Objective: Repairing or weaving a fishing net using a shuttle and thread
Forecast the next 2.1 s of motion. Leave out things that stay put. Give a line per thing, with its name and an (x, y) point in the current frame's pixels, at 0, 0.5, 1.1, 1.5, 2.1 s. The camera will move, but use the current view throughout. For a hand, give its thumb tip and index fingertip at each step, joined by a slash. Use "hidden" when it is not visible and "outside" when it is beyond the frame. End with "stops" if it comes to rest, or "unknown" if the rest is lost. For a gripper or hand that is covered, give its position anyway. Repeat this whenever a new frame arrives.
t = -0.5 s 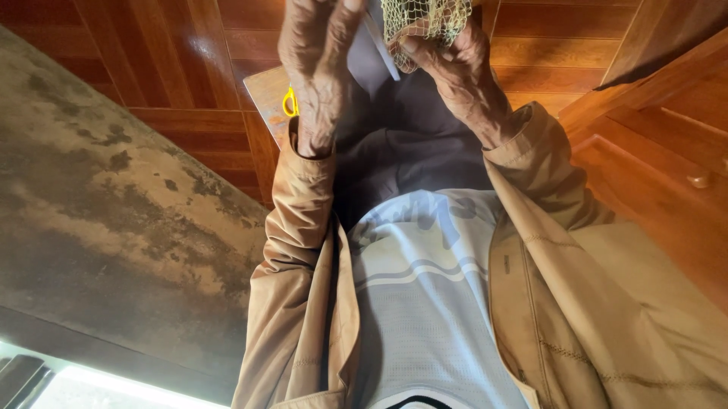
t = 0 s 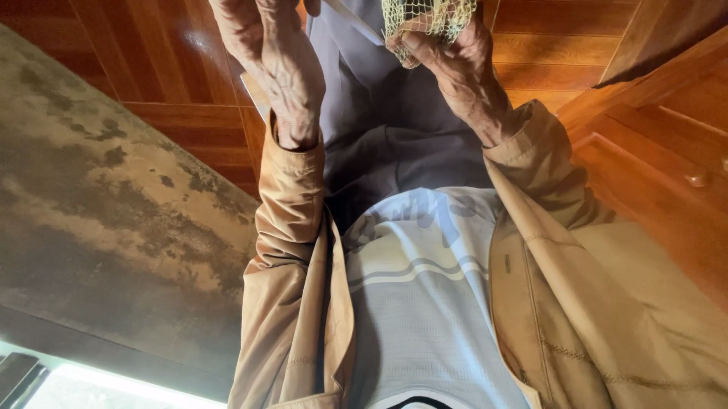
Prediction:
pale plastic netting shuttle: hidden (322, 42) (384, 127) (381, 127) (377, 128)
pale green fishing net: (427, 18) (427, 15) (434, 19) (434, 15) outside
right hand: (405, 38)/outside (413, 33)/(416, 28) (425, 25)/outside (408, 44)/(424, 20) (429, 25)/(434, 14)

